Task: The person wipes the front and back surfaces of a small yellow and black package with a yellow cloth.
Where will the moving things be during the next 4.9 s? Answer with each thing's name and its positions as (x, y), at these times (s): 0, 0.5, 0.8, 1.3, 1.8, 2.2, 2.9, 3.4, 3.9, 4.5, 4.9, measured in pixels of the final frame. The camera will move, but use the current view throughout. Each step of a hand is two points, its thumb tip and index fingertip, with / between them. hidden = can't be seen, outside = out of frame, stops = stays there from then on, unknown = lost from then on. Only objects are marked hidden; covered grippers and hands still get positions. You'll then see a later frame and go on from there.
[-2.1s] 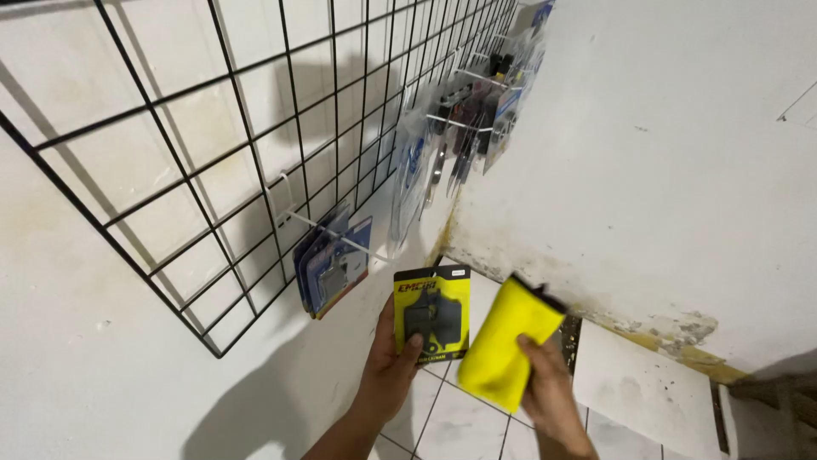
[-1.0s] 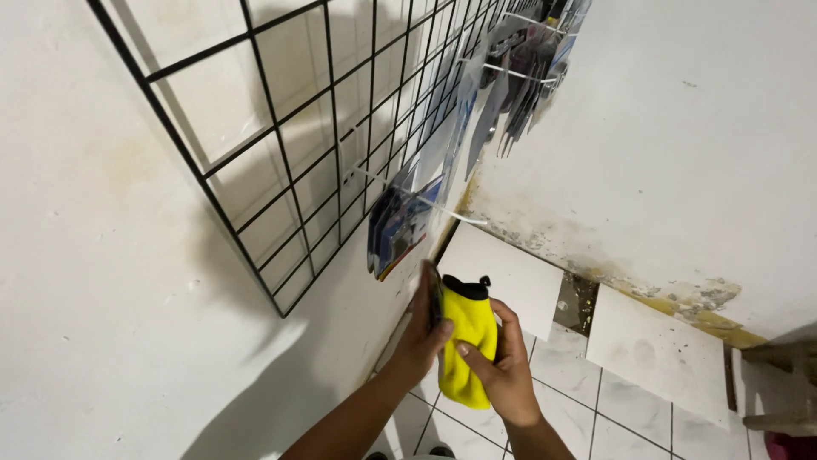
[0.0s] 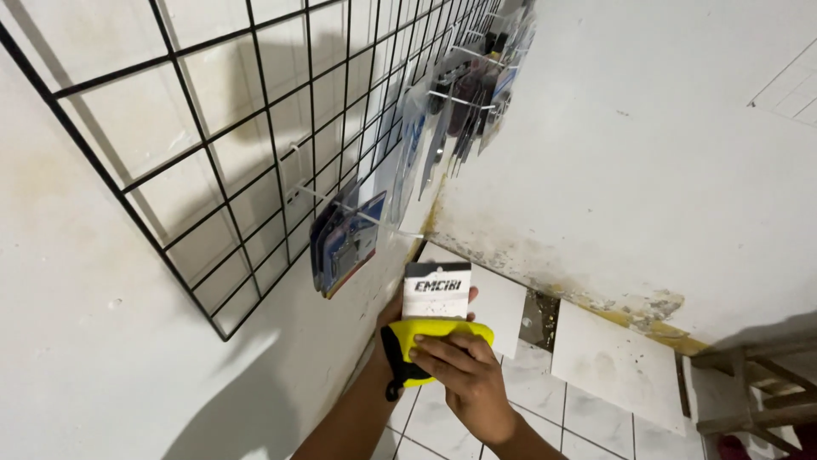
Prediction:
yellow and black brake pad package: (437, 303) (423, 299) (413, 324) (427, 314) (432, 301) (437, 283) (432, 288) (432, 272) (440, 268) (424, 274) (425, 279)
yellow cloth with black trim: (431, 350) (411, 344) (418, 303) (437, 275) (451, 259) (423, 323) (428, 294) (422, 292) (426, 289) (430, 320) (423, 324)
left hand: (406, 288)/(451, 277) (394, 303)/(423, 299) (384, 272)/(419, 267) (395, 259)/(442, 253) (412, 273)/(449, 260) (405, 278)/(445, 256) (396, 274)/(433, 251) (397, 286)/(428, 283) (398, 270)/(440, 250) (395, 268)/(437, 242) (391, 276)/(437, 249)
right hand: (435, 371)/(413, 354) (410, 368)/(388, 341) (412, 338)/(393, 297) (430, 283)/(410, 266) (450, 269)/(430, 246) (417, 341)/(402, 317) (420, 310)/(409, 287) (402, 311)/(402, 285) (411, 303)/(405, 282) (433, 339)/(414, 317) (425, 349)/(403, 320)

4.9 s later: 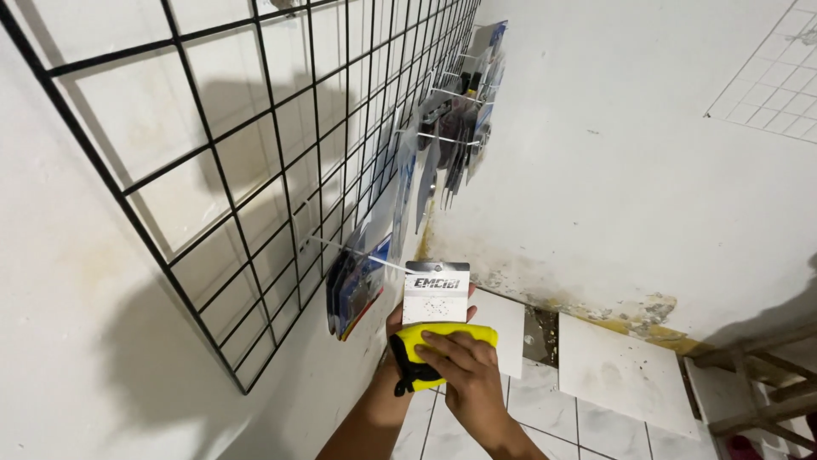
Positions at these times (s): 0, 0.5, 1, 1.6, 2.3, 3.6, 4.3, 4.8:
yellow and black brake pad package: (435, 305) (447, 299) (444, 296) (437, 285) (421, 315) (434, 299) (422, 315) (431, 291)
yellow cloth with black trim: (438, 351) (432, 339) (435, 339) (427, 304) (437, 277) (431, 342) (458, 295) (445, 320)
left hand: (401, 306)/(444, 274) (420, 284)/(463, 276) (413, 300)/(451, 266) (399, 289)/(442, 262) (384, 309)/(428, 273) (407, 295)/(439, 264) (415, 336)/(422, 269) (404, 306)/(424, 259)
right hand: (442, 377)/(418, 350) (422, 346)/(412, 332) (429, 352)/(416, 332) (418, 311)/(408, 298) (439, 287)/(416, 274) (425, 350)/(416, 334) (453, 310)/(442, 291) (449, 328)/(427, 319)

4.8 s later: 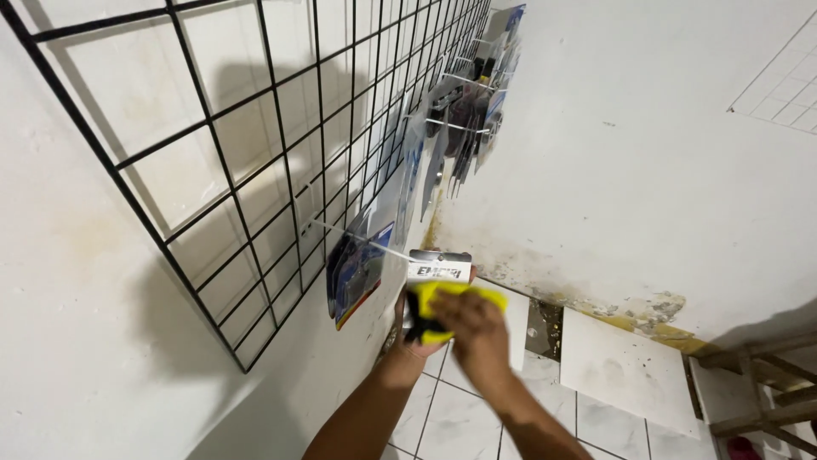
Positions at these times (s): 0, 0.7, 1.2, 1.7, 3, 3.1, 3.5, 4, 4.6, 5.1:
yellow and black brake pad package: (438, 281) (437, 297) (446, 299) (443, 310) (437, 337) (435, 336) (437, 297) (437, 298) (434, 301) (429, 308)
yellow cloth with black trim: (451, 310) (443, 339) (425, 347) (441, 299) (449, 303) (447, 299) (448, 340) (426, 345) (455, 322) (459, 313)
left hand: (409, 294)/(432, 249) (409, 286)/(440, 262) (412, 287)/(444, 262) (434, 306)/(447, 289) (408, 288)/(443, 264) (407, 287)/(441, 262) (414, 302)/(446, 270) (417, 294)/(459, 272) (405, 288)/(447, 265) (409, 327)/(425, 276)
right hand: (454, 319)/(432, 309) (447, 353)/(427, 334) (420, 363)/(407, 342) (416, 353)/(405, 330) (443, 314)/(425, 299) (434, 320)/(423, 297) (445, 348)/(428, 334) (434, 350)/(408, 339) (456, 330)/(432, 321) (462, 322)/(440, 310)

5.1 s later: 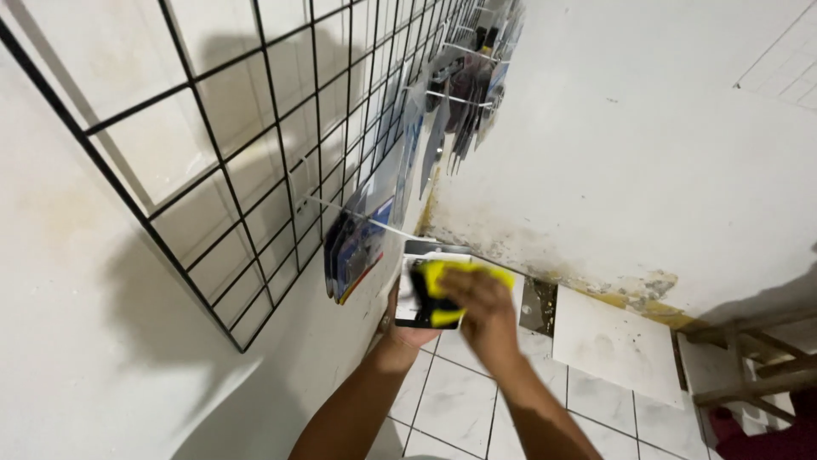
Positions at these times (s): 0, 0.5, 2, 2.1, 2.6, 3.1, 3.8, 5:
yellow and black brake pad package: (429, 285) (419, 288) (441, 270) (444, 272) (428, 295) (420, 286) (435, 278) (459, 274)
yellow cloth with black trim: (458, 290) (455, 328) (418, 306) (422, 300) (451, 258) (452, 268) (470, 325) (497, 308)
left hand: (408, 304)/(425, 253) (396, 271)/(426, 251) (351, 298)/(389, 276) (351, 298)/(389, 277) (347, 301)/(388, 277) (400, 272)/(443, 248) (418, 308)/(449, 252) (462, 285)/(434, 247)
right hand: (460, 300)/(439, 287) (469, 342)/(450, 316) (414, 334)/(405, 290) (412, 330)/(407, 284) (446, 294)/(444, 246) (451, 302)/(441, 258) (479, 346)/(463, 316) (473, 321)/(491, 293)

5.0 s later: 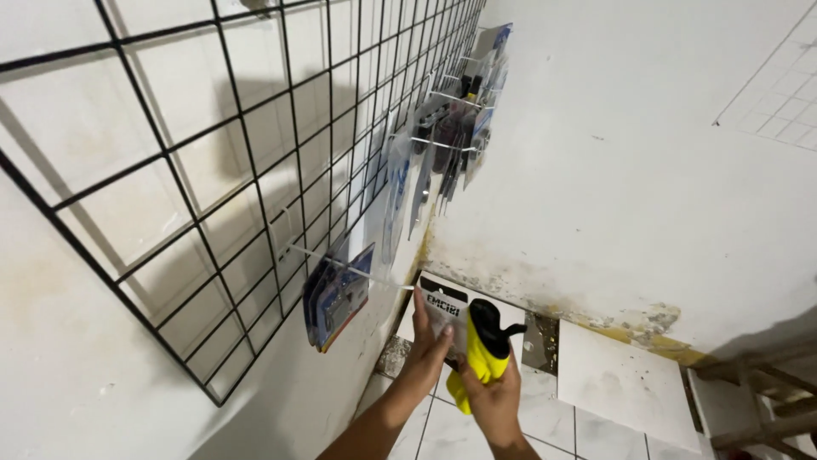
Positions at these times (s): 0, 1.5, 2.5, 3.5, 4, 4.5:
yellow and black brake pad package: (444, 317) (446, 327) (420, 321) (423, 311) (430, 293) (432, 290)
yellow cloth with black trim: (484, 351) (434, 352) (423, 294) (430, 289) (458, 313) (489, 300)
left hand: (447, 329)/(419, 289) (415, 325)/(443, 324) (401, 308)/(430, 299) (401, 295)/(431, 291) (399, 286)/(437, 270) (400, 280)/(436, 257)
right hand: (461, 365)/(478, 335) (444, 379)/(438, 337) (442, 320)/(427, 287) (447, 299)/(430, 278) (463, 329)/(462, 301) (490, 306)/(491, 274)

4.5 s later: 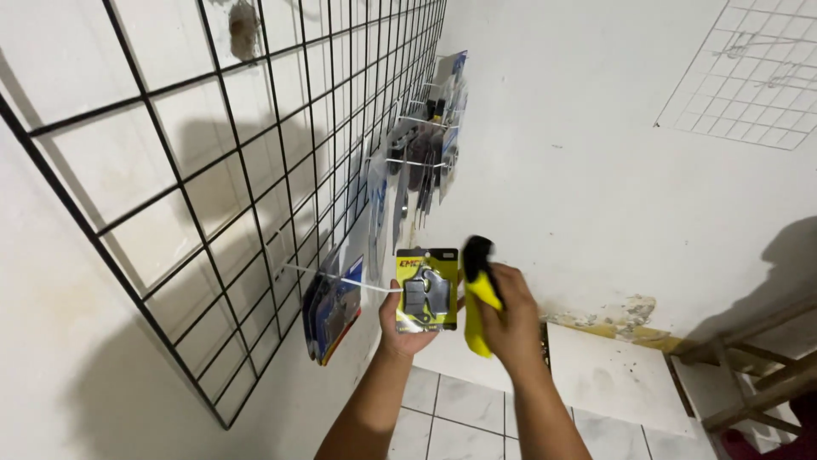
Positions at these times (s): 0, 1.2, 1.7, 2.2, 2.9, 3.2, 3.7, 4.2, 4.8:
yellow and black brake pad package: (426, 290) (432, 300) (435, 292) (420, 298) (426, 324) (430, 331) (431, 319) (430, 324) (424, 321)
yellow cloth with black trim: (480, 295) (441, 356) (412, 347) (413, 346) (465, 335) (448, 328) (443, 316) (446, 311) (524, 330)
left hand: (395, 283)/(427, 259) (406, 298)/(443, 271) (415, 297)/(442, 277) (407, 299)/(434, 279) (387, 301)/(430, 281) (396, 311)/(429, 284) (400, 302)/(432, 290) (401, 309)/(434, 294) (385, 314)/(427, 281)
right hand: (481, 300)/(479, 270) (444, 360)/(422, 343) (420, 377)/(414, 334) (421, 358)/(421, 320) (463, 339)/(463, 308) (447, 334)/(451, 306) (442, 326)/(447, 299) (464, 327)/(449, 291) (526, 336)/(529, 305)

